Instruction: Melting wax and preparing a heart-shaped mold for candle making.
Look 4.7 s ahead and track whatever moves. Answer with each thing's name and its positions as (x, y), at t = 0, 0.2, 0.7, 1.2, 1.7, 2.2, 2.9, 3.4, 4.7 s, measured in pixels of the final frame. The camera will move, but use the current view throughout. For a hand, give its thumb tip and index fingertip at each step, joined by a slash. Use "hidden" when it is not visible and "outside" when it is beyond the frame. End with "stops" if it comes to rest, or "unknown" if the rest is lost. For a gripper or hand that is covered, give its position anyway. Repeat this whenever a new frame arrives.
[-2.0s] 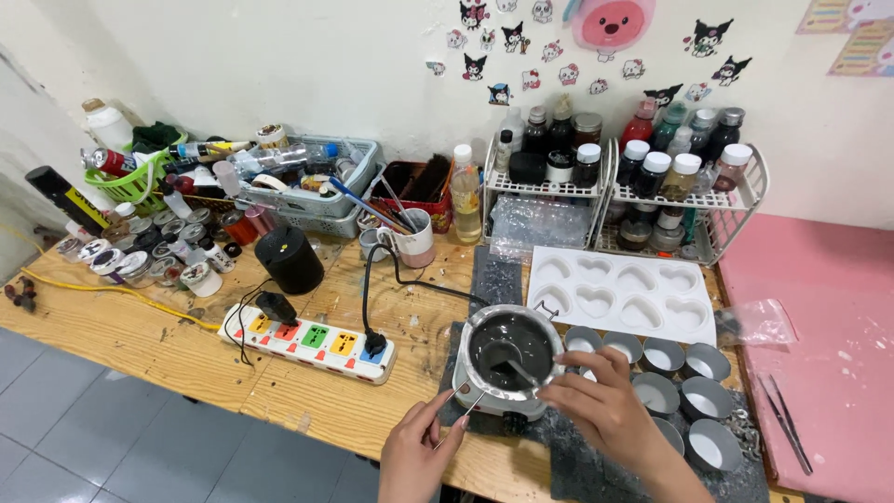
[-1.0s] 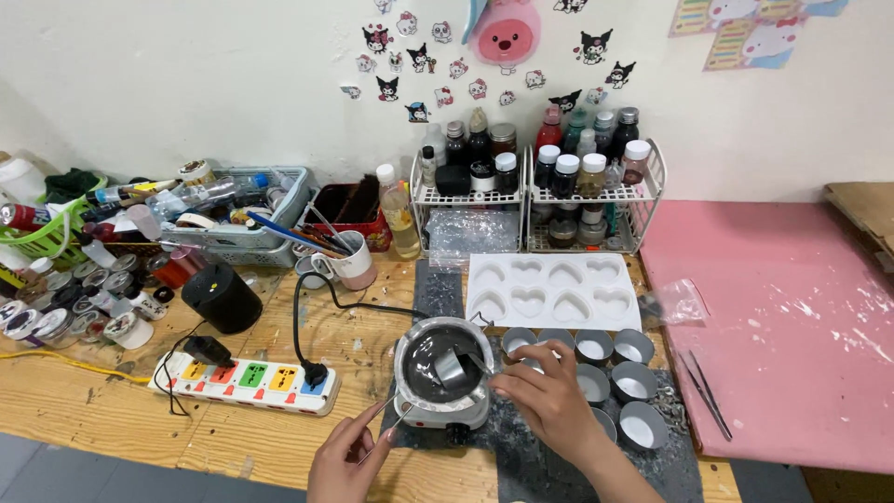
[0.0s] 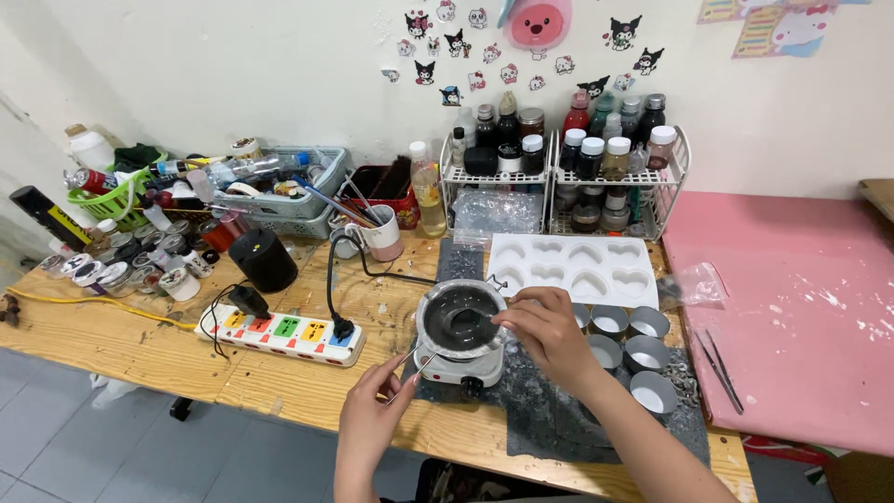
metal spoon: (482, 319) (482, 332) (485, 336) (485, 311) (490, 298) (486, 297) (477, 303) stops
right hand: (505, 330)/(499, 320) (504, 328)/(496, 322) (498, 337)/(493, 331) (502, 321)/(496, 312) (507, 309)/(500, 300) (506, 309)/(498, 301) (503, 315)/(493, 306) (499, 313)/(489, 303) (495, 313)/(488, 304)

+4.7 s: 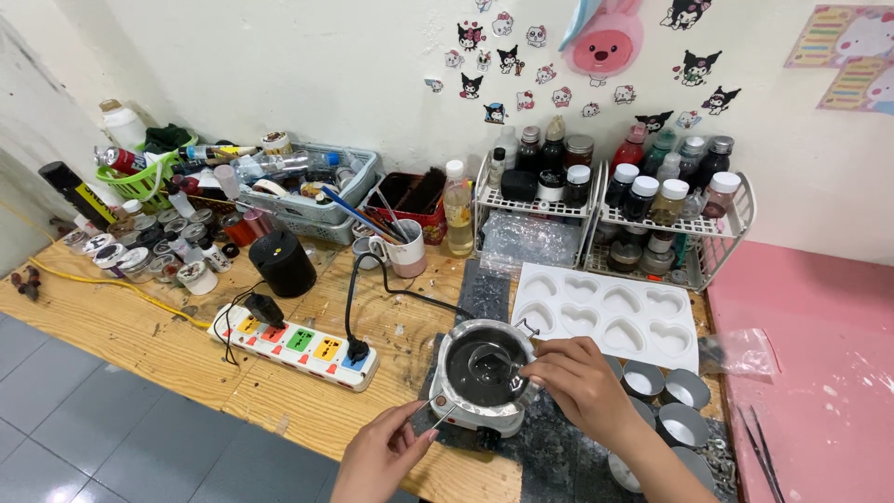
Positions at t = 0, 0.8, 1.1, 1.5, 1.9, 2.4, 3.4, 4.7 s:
left hand: (432, 438)/(421, 401) (432, 437)/(420, 401) (433, 437)/(421, 401) (430, 425)/(421, 399) (425, 404)/(413, 377) (440, 399)/(422, 375) (443, 414)/(421, 394) (441, 417)/(420, 406)
right hand: (534, 381)/(526, 369) (536, 380)/(531, 372) (534, 378)/(532, 367) (519, 371)/(514, 361) (524, 371)/(518, 362) (506, 376)/(506, 368) (536, 358)/(529, 350) (554, 363)/(547, 359)

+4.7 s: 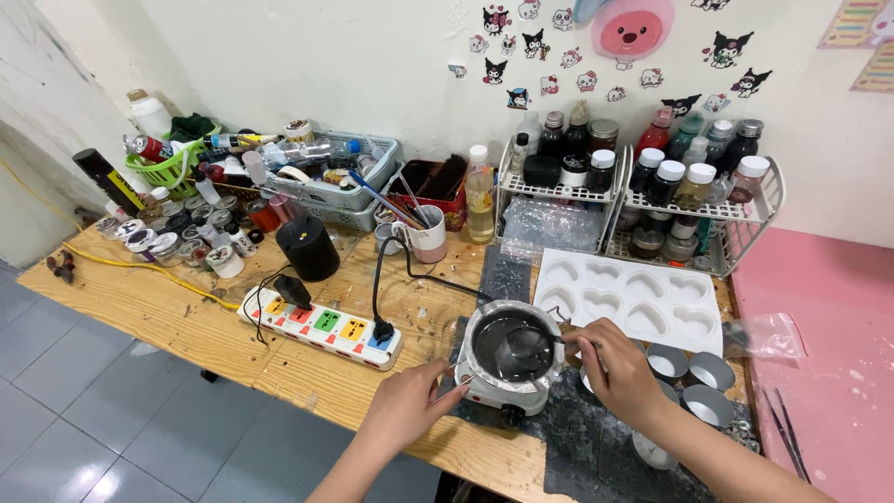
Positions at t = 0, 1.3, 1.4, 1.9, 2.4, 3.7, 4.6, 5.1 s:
metal spoon: (548, 338) (549, 330) (550, 329) (542, 360) (542, 356) (540, 335) (525, 345) (529, 340)
left hand: (467, 392)/(445, 383) (467, 392)/(448, 381) (467, 393)/(449, 381) (480, 408)/(463, 391) (507, 442)/(515, 423) (567, 435)/(571, 447) (547, 428)/(553, 447) (538, 424)/(545, 447)
right hand: (578, 342)/(571, 339) (594, 308)/(578, 314) (591, 315)/(576, 318) (565, 379)/(552, 365) (567, 372)/(556, 359) (580, 312)/(565, 318) (544, 362)/(534, 349) (549, 361)/(537, 348)

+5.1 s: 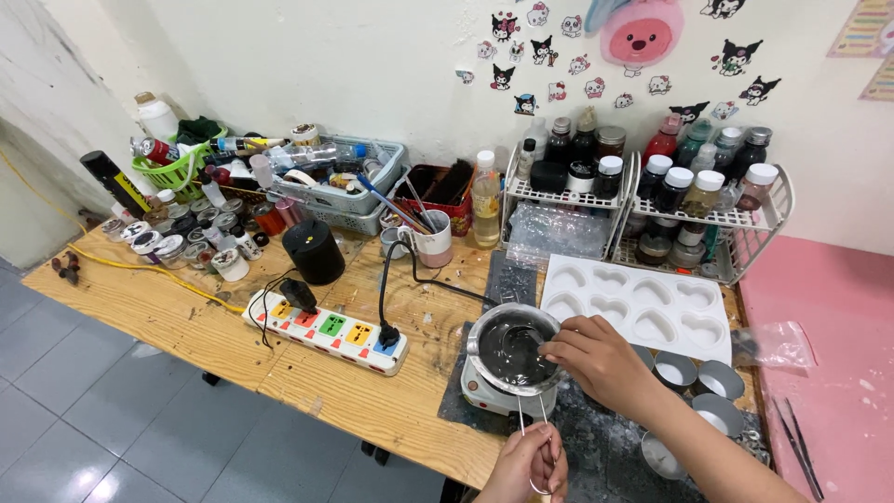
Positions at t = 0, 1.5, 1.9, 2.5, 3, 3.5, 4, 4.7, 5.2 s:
metal spoon: (538, 341) (552, 332) (553, 325) (565, 281) (576, 292) (551, 277) (583, 288) (589, 335) (585, 293)
left hand: (545, 426)/(551, 449) (477, 392)/(483, 429) (475, 391)/(481, 429) (466, 380)/(472, 415) (462, 383)/(470, 415) (465, 382)/(471, 416) (465, 382)/(466, 418) (473, 390)/(474, 428) (478, 398)/(484, 435)
right hand: (557, 363)/(546, 349) (591, 348)/(564, 332) (583, 346)/(563, 329) (614, 289)/(601, 286) (633, 294)/(616, 291) (606, 280)/(591, 278) (640, 296)/(625, 292) (643, 358)/(630, 349) (638, 309)/(622, 303)

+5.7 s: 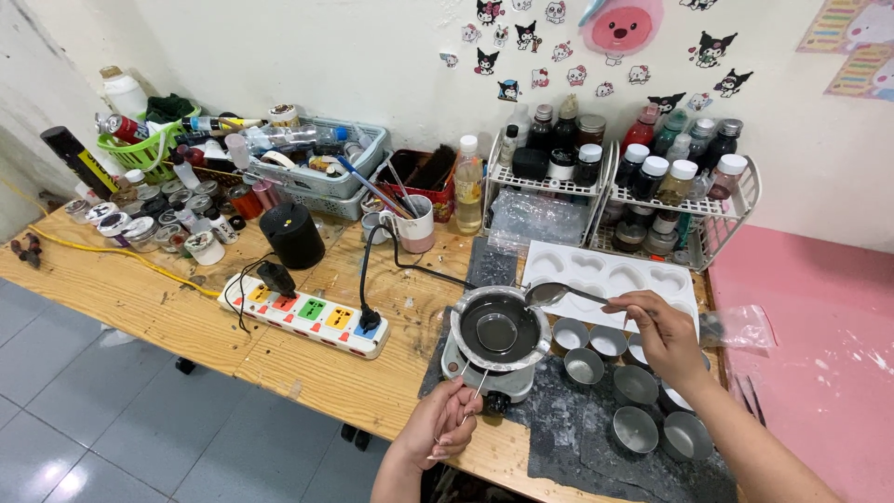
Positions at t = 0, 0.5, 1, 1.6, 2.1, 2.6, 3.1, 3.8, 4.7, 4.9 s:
metal spoon: (576, 293) (558, 280) (548, 288) (526, 286) (562, 300) (553, 310) (479, 296) (486, 303) (512, 282) (503, 291)
left hand: (459, 377)/(463, 412) (458, 375)/(465, 411) (455, 373)/(460, 409) (454, 374)/(461, 410) (467, 382)/(479, 421) (475, 386)/(493, 421) (482, 384)/(503, 418) (480, 381)/(496, 417) (485, 384)/(507, 418) (486, 384)/(506, 418)
right hand: (629, 308)/(615, 304) (612, 294)/(596, 289) (603, 292)/(588, 290) (560, 297)/(545, 287) (596, 320)/(587, 309) (584, 315)/(579, 311) (484, 296)/(487, 289) (501, 301)/(499, 293) (533, 308)/(530, 296) (525, 318)/(521, 305)

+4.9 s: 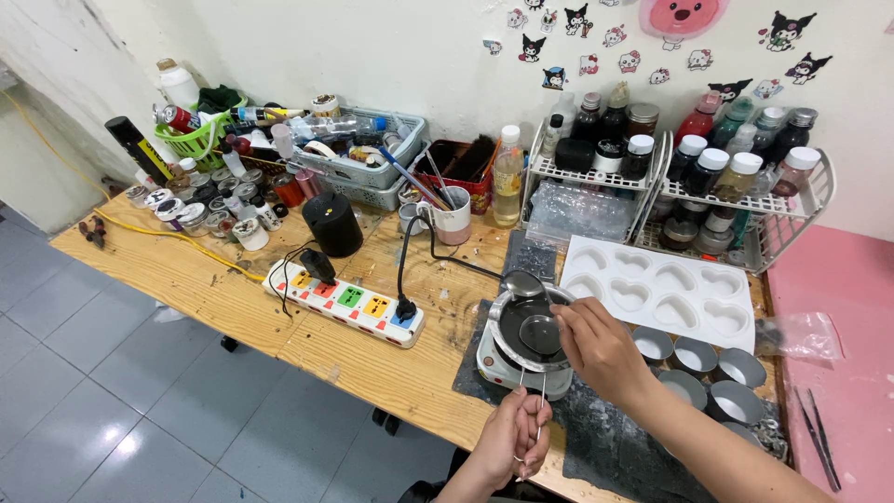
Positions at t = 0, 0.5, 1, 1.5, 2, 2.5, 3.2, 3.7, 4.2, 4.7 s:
metal spoon: (539, 293) (579, 289) (548, 289) (538, 308) (547, 302) (573, 309) (528, 338) (539, 295) (536, 286) (533, 278)
left hand: (518, 386)/(539, 422) (516, 388)/(537, 424) (519, 390)/(541, 426) (518, 390)/(539, 426) (517, 390)/(539, 424) (517, 388)/(538, 424) (496, 374)/(508, 412) (469, 345)/(477, 358) (464, 330)/(476, 343) (465, 331)/(474, 345)
right hand: (562, 322)/(558, 309) (602, 314)/(602, 303) (567, 325)/(564, 310) (570, 340)/(565, 326) (570, 339)/(568, 324) (596, 326)/(594, 319) (567, 355)/(540, 346) (570, 308)/(551, 293) (525, 339)/(512, 335) (573, 283)/(561, 276)

